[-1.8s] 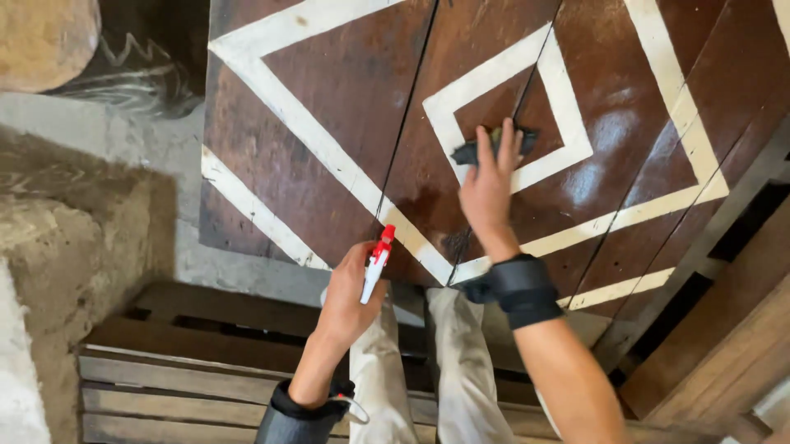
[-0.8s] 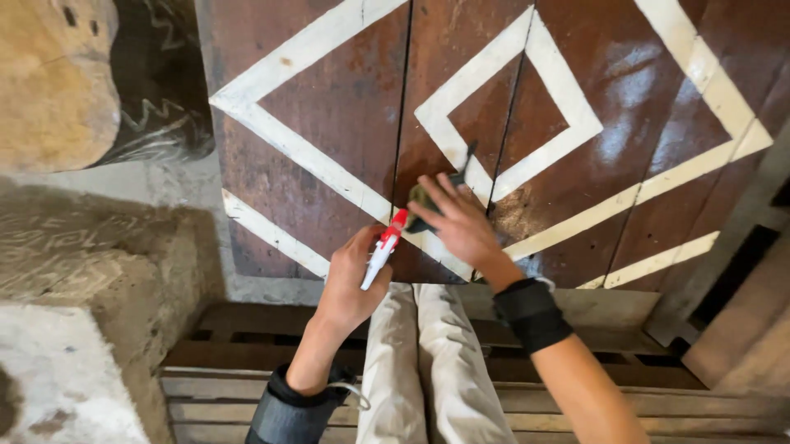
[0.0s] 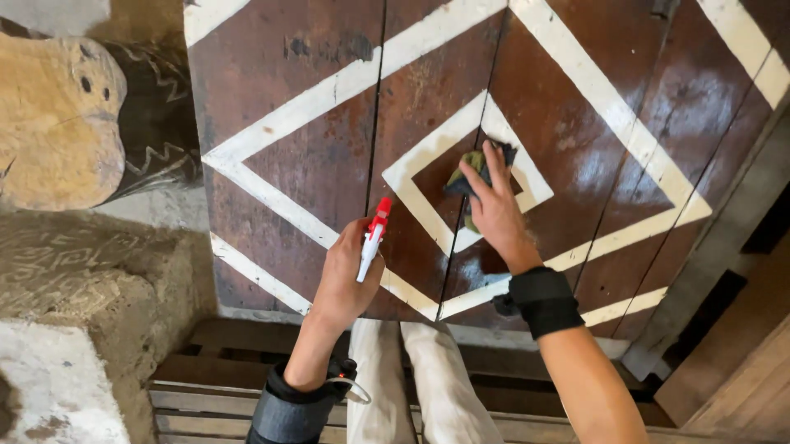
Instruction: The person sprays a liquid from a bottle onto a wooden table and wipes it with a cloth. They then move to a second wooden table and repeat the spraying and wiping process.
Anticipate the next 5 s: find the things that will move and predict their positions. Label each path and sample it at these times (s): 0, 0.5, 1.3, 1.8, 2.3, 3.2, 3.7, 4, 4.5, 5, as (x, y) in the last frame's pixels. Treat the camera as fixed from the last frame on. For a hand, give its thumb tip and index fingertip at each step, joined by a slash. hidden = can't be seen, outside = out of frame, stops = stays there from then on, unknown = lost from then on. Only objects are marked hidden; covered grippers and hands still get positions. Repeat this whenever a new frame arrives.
white spray bottle with red nozzle: (372, 244) (362, 242) (357, 241) (383, 197) (373, 196) (369, 122) (363, 136) (369, 153) (362, 172) (325, 224)
green and dark gray cloth: (479, 171) (387, 180) (392, 205) (505, 117) (497, 29) outside outside (414, 82) (384, 124) (420, 120)
left hand: (378, 256)/(376, 221) (370, 249)/(364, 214) (367, 252)/(359, 212) (383, 207)/(381, 181) (377, 208)/(374, 172) (372, 138)/(368, 98) (366, 150)/(365, 112) (371, 167)/(371, 127) (366, 186)/(368, 150) (326, 233)/(330, 196)
right hand: (472, 197)/(459, 164) (387, 203)/(363, 192) (407, 240)/(375, 235) (502, 144)/(491, 112) (481, 56)/(479, 18) (391, 20)/outside outside (441, 116)/(393, 91) (400, 156)/(365, 129) (415, 160)/(403, 121)

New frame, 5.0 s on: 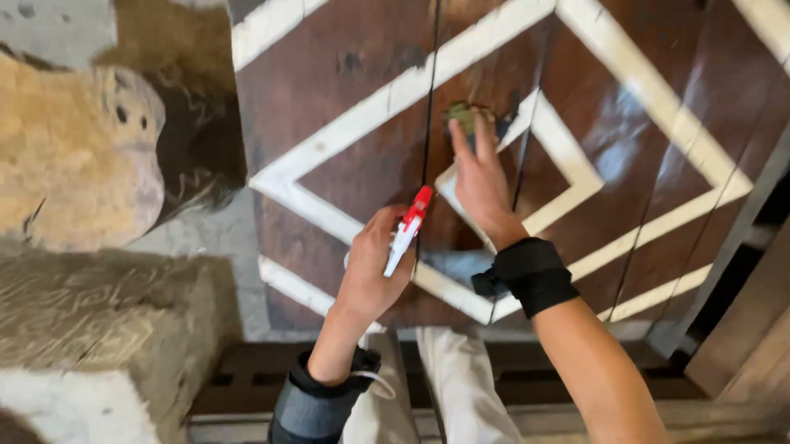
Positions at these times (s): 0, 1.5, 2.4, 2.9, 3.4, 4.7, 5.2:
white spray bottle with red nozzle: (404, 238) (293, 269) (313, 216) (309, 197) (297, 193) (121, 98) (112, 69)
green and dark gray cloth: (473, 123) (372, 202) (448, 133) outside (375, 116) outside outside
left hand: (406, 247)/(407, 209) (299, 273)/(291, 239) (318, 228)/(313, 184) (313, 208)/(306, 165) (305, 203)/(295, 162) (124, 108)/(123, 67) (112, 81)/(117, 42)
right hand: (467, 164)/(457, 125) (393, 223)/(365, 212) (454, 161)/(438, 140) (441, 27)/outside (382, 146)/(349, 132) (377, 30)/outside (312, 9)/outside

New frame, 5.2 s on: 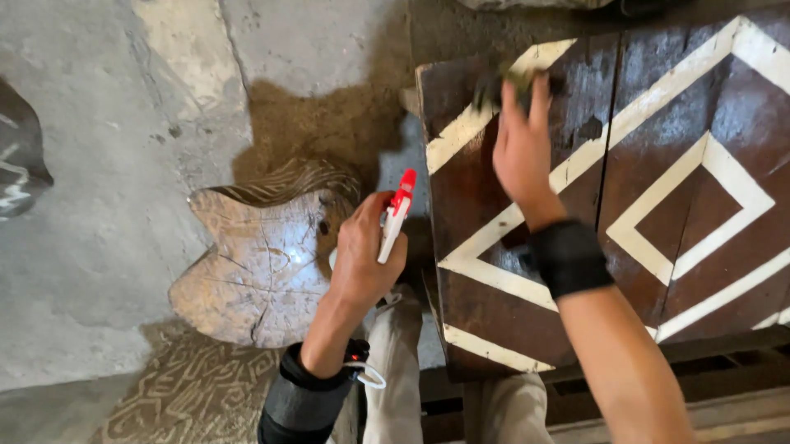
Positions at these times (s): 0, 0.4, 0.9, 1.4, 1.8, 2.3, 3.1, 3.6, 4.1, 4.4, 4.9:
white spray bottle with red nozzle: (394, 222) (383, 229) (474, 229) (440, 282) (422, 312) (423, 330) (447, 354) (466, 386) (445, 409) (453, 407) (494, 418)
green and dark gray cloth: (516, 89) (412, 90) (590, 12) (545, 187) (550, 169) (502, 239) (565, 266) (579, 255) (459, 327) (535, 294) (517, 332)
left hand: (395, 231)/(395, 199) (385, 238)/(383, 199) (478, 238)/(481, 198) (446, 290)/(446, 258) (426, 319)/(424, 290) (426, 334)/(427, 304) (452, 360)/(449, 334) (467, 393)/(466, 373) (445, 412)/(447, 391) (451, 410)/(452, 388) (495, 422)/(496, 400)
right hand: (504, 112)/(503, 77) (453, 119)/(411, 92) (574, 81)/(582, 28) (558, 225)/(560, 193) (545, 202)/(560, 165) (519, 267)/(505, 249) (565, 295)/(560, 279) (572, 279)/(574, 270) (471, 356)/(451, 341) (537, 318)/(533, 301) (544, 360)/(525, 348)

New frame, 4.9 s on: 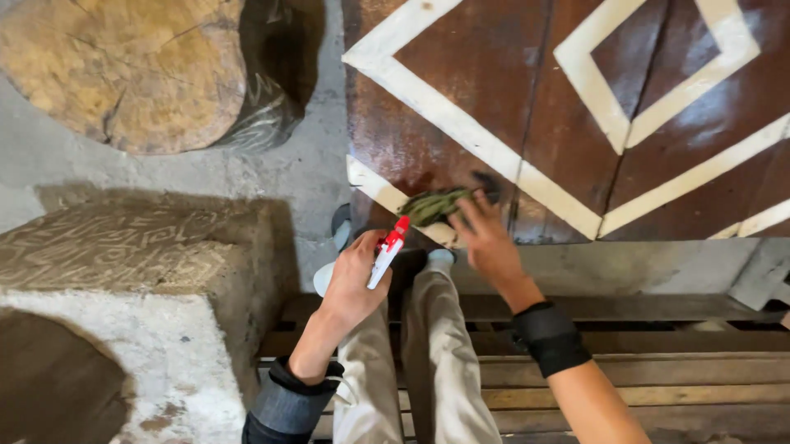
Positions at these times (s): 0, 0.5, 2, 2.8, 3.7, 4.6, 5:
white spray bottle with red nozzle: (381, 259) (452, 265) (323, 288) (389, 292) (330, 228) (344, 138) (331, 77)
green and dark gray cloth: (442, 205) (536, 158) (380, 224) (534, 196) (489, 161) (455, 15) (374, 71)
left hand: (382, 265)/(387, 237) (451, 270)/(452, 251) (323, 291)/(322, 271) (391, 300)/(389, 277) (333, 235)/(332, 206) (348, 146)/(339, 117) (337, 89)/(327, 48)
right hand: (468, 241)/(447, 223) (545, 198)/(540, 172) (423, 244)/(397, 225) (559, 227)/(545, 203) (501, 197)/(493, 168) (469, 59)/(456, 56) (385, 117)/(355, 100)

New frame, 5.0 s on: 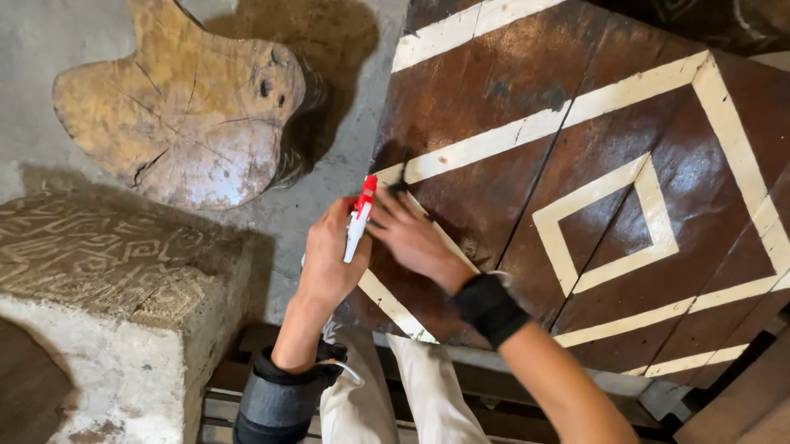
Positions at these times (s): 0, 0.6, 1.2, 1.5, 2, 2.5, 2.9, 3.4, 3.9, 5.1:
white spray bottle with red nozzle: (357, 226) (367, 197) (364, 180) (363, 215) (386, 268) (448, 298) (460, 352) (439, 441) outside outside
green and dark gray cloth: (389, 197) outside outside (374, 168) (540, 85) (513, 263) (475, 288) (574, 426) outside outside
left hand: (359, 234)/(359, 204) (367, 208)/(369, 176) (366, 191)/(365, 158) (366, 227)/(367, 194) (388, 277)/(393, 247) (448, 302)/(461, 277) (454, 367)/(475, 334) (438, 439)/(459, 418) outside outside
right hand: (388, 235)/(367, 216) (485, 43)/(497, 4) (454, 15)/outside (402, 208)/(374, 188) (521, 152)/(531, 113) (504, 305)/(505, 278) (448, 329)/(457, 307) (560, 437)/(590, 422) outside outside

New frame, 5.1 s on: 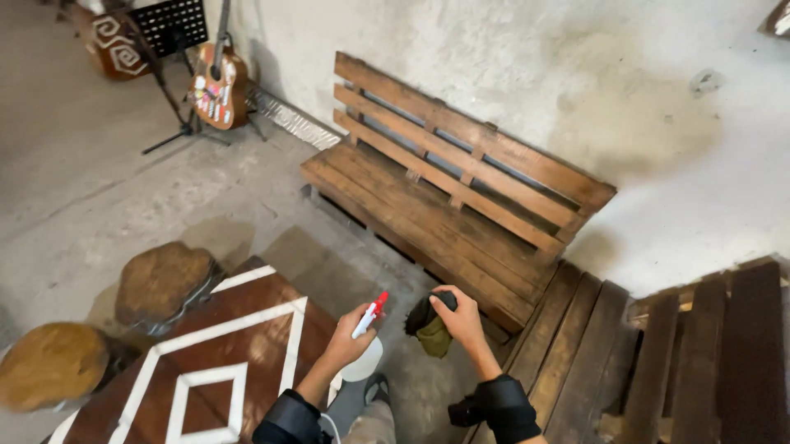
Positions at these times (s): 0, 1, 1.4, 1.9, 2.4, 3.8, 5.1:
white spray bottle with red nozzle: (365, 331) (436, 162) (395, 126) (269, 81) (224, 75) (58, 58) outside
green and dark gray cloth: (430, 324) (434, 133) (377, 91) (287, 75) (240, 72) (80, 53) outside
left hand: (372, 327)/(379, 305) (451, 170)/(436, 150) (408, 132)/(389, 116) (282, 73)/(269, 72) (224, 64)/(219, 63) (52, 44)/(49, 48) outside
right hand: (433, 295)/(438, 287) (437, 114)/(438, 117) (381, 72)/(379, 75) (279, 54)/(282, 64) (231, 56)/(233, 66) (68, 39)/(72, 48) outside

